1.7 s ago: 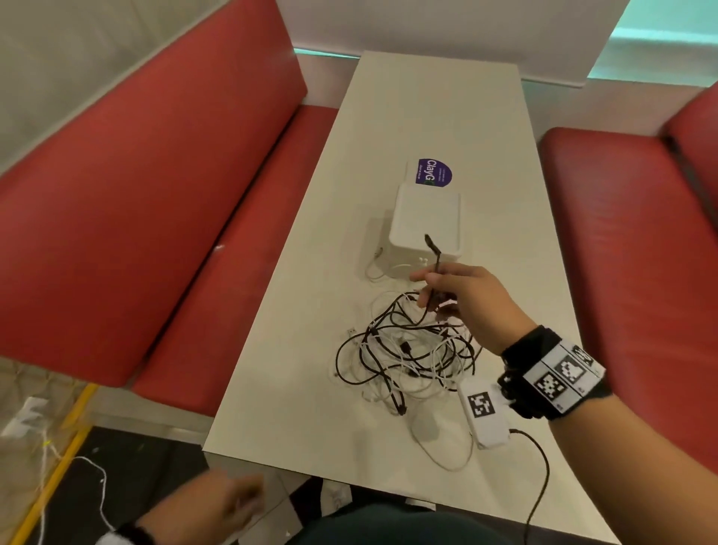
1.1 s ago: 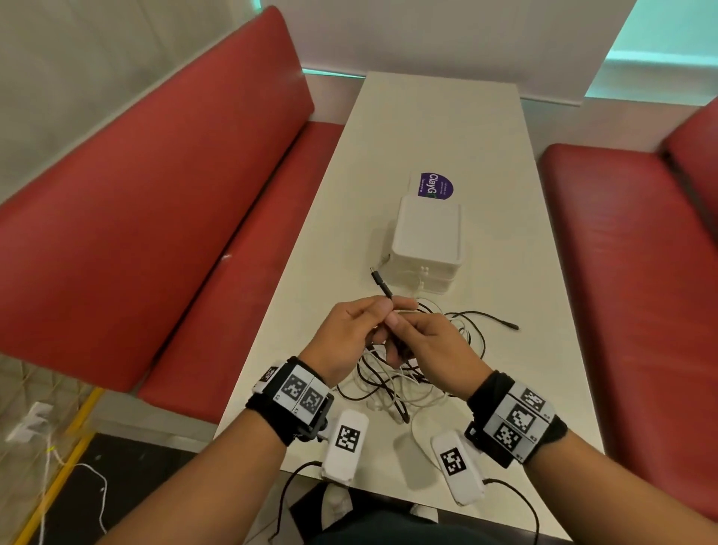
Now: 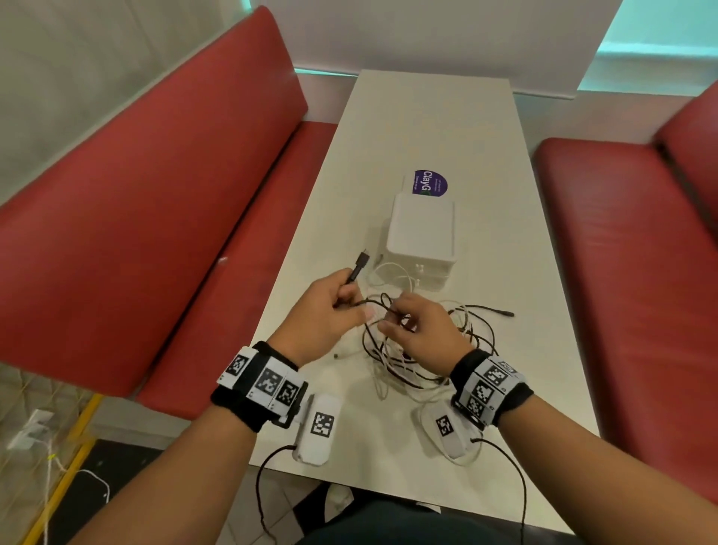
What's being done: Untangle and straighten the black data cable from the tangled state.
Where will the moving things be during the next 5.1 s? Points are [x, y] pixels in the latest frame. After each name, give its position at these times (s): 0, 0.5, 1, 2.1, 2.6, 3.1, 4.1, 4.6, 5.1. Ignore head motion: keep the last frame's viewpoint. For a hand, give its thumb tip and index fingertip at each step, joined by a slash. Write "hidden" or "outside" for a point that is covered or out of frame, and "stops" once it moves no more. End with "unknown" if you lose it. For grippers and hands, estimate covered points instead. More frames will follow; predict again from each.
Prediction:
black data cable: [376, 303] [360, 312] [356, 322] [385, 284] [353, 345] [373, 318] [320, 321] [363, 334] [279, 326]
left hand: [375, 306]/[343, 299] [338, 310]/[322, 320] [319, 330]/[304, 329] [361, 263]/[345, 266] [303, 329]/[311, 313] [379, 319]/[356, 319] [367, 345]/[372, 335] [351, 320]/[324, 331] [395, 321]/[369, 329]
right hand: [380, 321]/[393, 329] [389, 312]/[384, 320] [397, 312]/[391, 320] [397, 326]/[406, 353] [396, 322]/[394, 340] [382, 312]/[387, 326] [376, 330]/[381, 343] [395, 333]/[387, 335] [385, 315]/[388, 320]

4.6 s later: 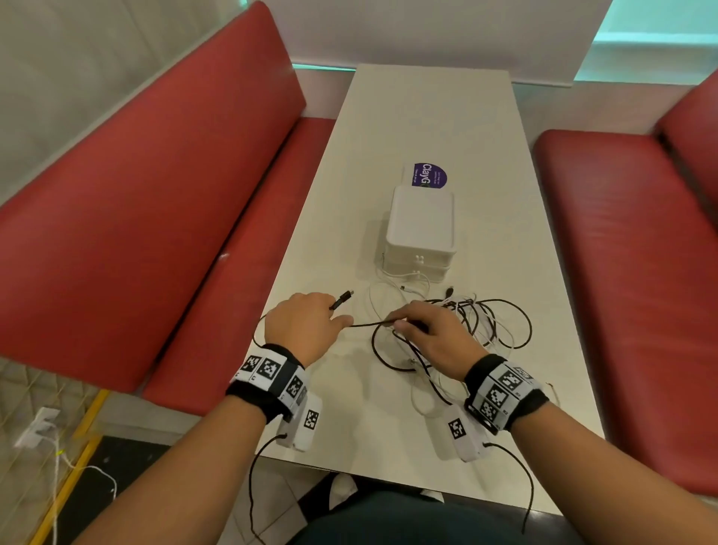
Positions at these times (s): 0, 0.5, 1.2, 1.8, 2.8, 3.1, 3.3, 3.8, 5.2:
black data cable: [365, 325] [281, 317] [175, 285] [281, 322] [308, 322] [295, 315] [290, 315] [291, 309] [267, 298]
black data cable: [471, 320] [471, 320] [445, 324] [434, 322] [411, 340] [391, 333] [384, 336] [394, 326] [378, 305]
left hand: [352, 311]/[325, 323] [395, 310]/[370, 319] [237, 292]/[244, 282] [352, 301]/[350, 321] [390, 314]/[410, 321] [362, 284]/[373, 297] [355, 277]/[369, 291] [382, 323]/[372, 321] [318, 302]/[317, 304]
right hand: [396, 323]/[388, 325] [386, 305]/[389, 310] [432, 346]/[423, 349] [434, 336]/[425, 333] [397, 299]/[388, 285] [396, 313]/[386, 309] [386, 342]/[379, 329] [396, 326]/[409, 334] [409, 290]/[401, 304]

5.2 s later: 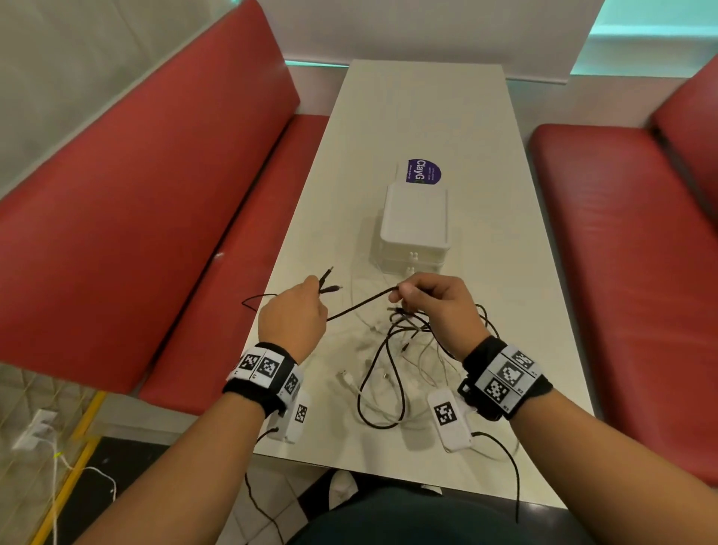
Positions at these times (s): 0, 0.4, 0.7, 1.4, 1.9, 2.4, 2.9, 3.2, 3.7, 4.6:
black data cable: [260, 297] [282, 288] [282, 300] [277, 295] [275, 291] [276, 290] [267, 294] [256, 301] [244, 312] [273, 302]
black data cable: [365, 302] [375, 312] [383, 308] [379, 298] [379, 301] [379, 301] [377, 311] [358, 324] [355, 339] [378, 311]
tangled white data cables: [402, 362] [402, 362] [402, 362] [402, 362] [407, 347] [412, 348] [422, 362] stops
left hand: [312, 300]/[311, 302] [369, 309]/[364, 298] [383, 302]/[370, 299] [359, 291]/[357, 300] [353, 306]/[344, 312] [361, 295]/[345, 301] [338, 308]/[320, 316] [323, 305]/[307, 313] [299, 323]/[295, 316] [361, 305]/[345, 313]
right hand: [402, 287]/[395, 301] [379, 309]/[382, 314] [378, 300]/[383, 287] [397, 299]/[387, 300] [411, 304]/[390, 291] [395, 302]/[397, 306] [398, 312]/[412, 319] [392, 327]/[385, 332] [400, 334]/[393, 340] [395, 311]/[393, 313]

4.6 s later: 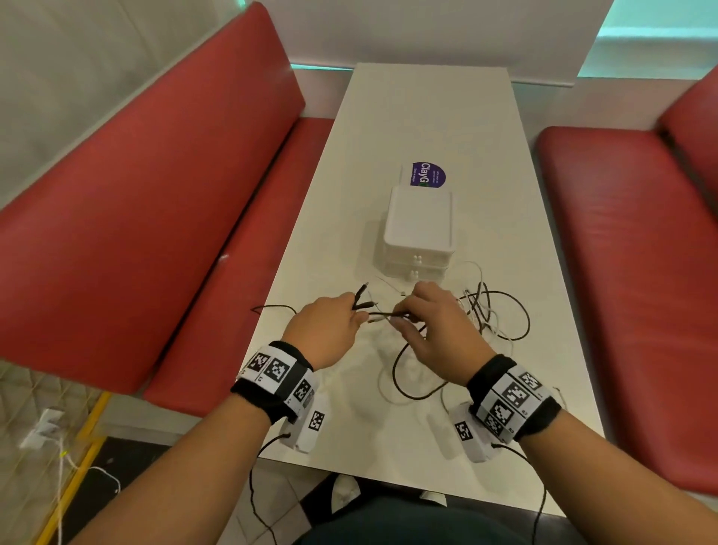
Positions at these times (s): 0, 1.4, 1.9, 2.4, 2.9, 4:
black data cable: [276, 306] [278, 320] [283, 321] [279, 318] [280, 314] [271, 306]
black data cable: [381, 315] [384, 325] [386, 332] [388, 317] [388, 323] [381, 302]
tangled white data cables: [432, 337] [432, 337] [417, 357] [418, 338] [420, 329] [444, 323]
left hand: [364, 309]/[348, 317] [382, 329]/[369, 323] [378, 315]/[374, 307] [369, 310]/[351, 311] [380, 316]/[360, 314] [355, 300]/[340, 307]
right hand: [398, 315]/[396, 318] [388, 325]/[376, 323] [385, 336]/[388, 337] [400, 320]/[399, 317] [396, 334]/[401, 332] [404, 309]/[403, 316]

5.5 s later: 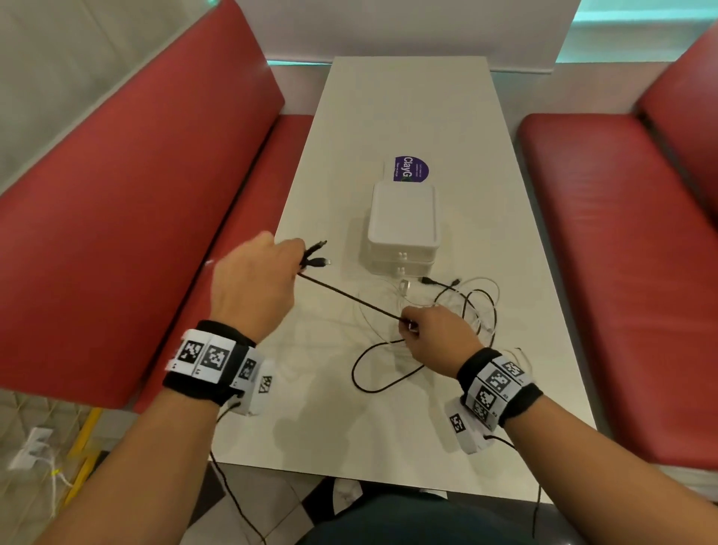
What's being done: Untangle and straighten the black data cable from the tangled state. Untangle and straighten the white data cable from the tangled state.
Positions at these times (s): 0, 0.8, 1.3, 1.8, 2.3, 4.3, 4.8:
black data cable: [314, 248] [267, 302] [264, 299] [272, 318] [270, 247] [162, 422] [254, 311]
black data cable: [353, 298] [369, 320] [385, 289] [353, 275] [331, 304] [230, 346] [260, 318]
black data cable: [387, 380] [387, 380] [387, 380] [387, 380] [387, 380] [398, 396] [403, 392]
left hand: [284, 262]/[285, 265] [369, 316]/[367, 316] [348, 270]/[348, 275] [295, 265]/[277, 267] [269, 287]/[274, 254] [187, 249]/[171, 239] [232, 322]/[238, 319]
right hand: [402, 323]/[403, 327] [382, 322]/[373, 321] [406, 330]/[412, 333] [421, 316]/[425, 328] [389, 310]/[384, 309] [438, 273]/[444, 274] [416, 297]/[414, 285]

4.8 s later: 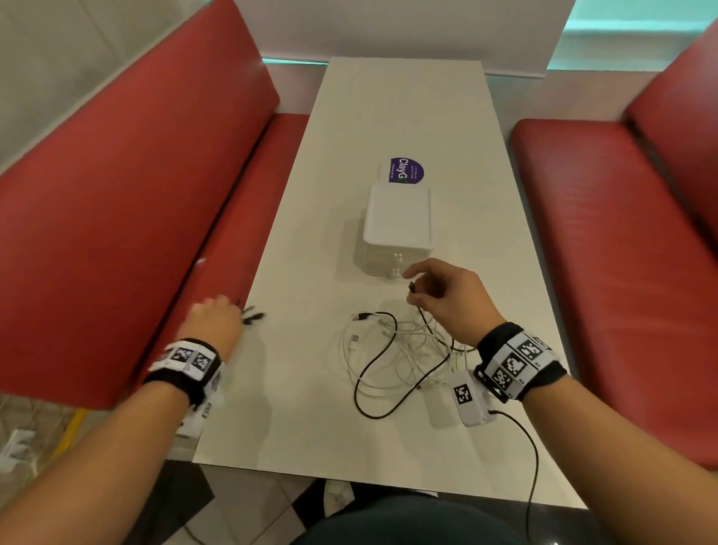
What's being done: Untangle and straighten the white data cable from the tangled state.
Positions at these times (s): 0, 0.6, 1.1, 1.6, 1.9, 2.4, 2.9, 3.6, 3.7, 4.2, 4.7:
black data cable: [247, 311] [258, 329] [257, 337] [250, 330] [252, 322] [300, 279] [257, 333] [245, 335] [243, 333] [248, 341] [249, 340]
black data cable: [254, 318] [253, 347] [245, 367] [233, 345] [249, 335] [303, 286] [246, 346] [234, 349] [233, 345] [231, 356] [234, 355]
black data cable: [404, 393] [395, 431] [416, 435] [406, 436] [408, 427] [416, 397] [397, 410] [375, 370] [368, 366] [394, 408] [392, 406]
tangled white data cables: [398, 354] [398, 354] [398, 354] [398, 354] [398, 354] [407, 366] [398, 365] [375, 346] [371, 346] [375, 366] [375, 366]
left hand: [225, 322]/[231, 319] [367, 302]/[370, 311] [378, 300]/[388, 309] [357, 275]/[359, 283] [366, 308]/[357, 299] [290, 298]/[287, 295] [364, 312]/[363, 306] [329, 289]/[332, 288] [321, 286]/[326, 288] [359, 294]/[356, 297] [363, 314]/[372, 314]
right hand: [412, 298]/[410, 286] [378, 315]/[377, 311] [385, 297]/[393, 273] [361, 329]/[384, 343] [374, 309]/[375, 317] [399, 302]/[400, 308] [372, 304]/[373, 294] [379, 318]/[398, 298] [377, 329]/[401, 313] [411, 313]/[415, 308] [421, 296]/[419, 297]

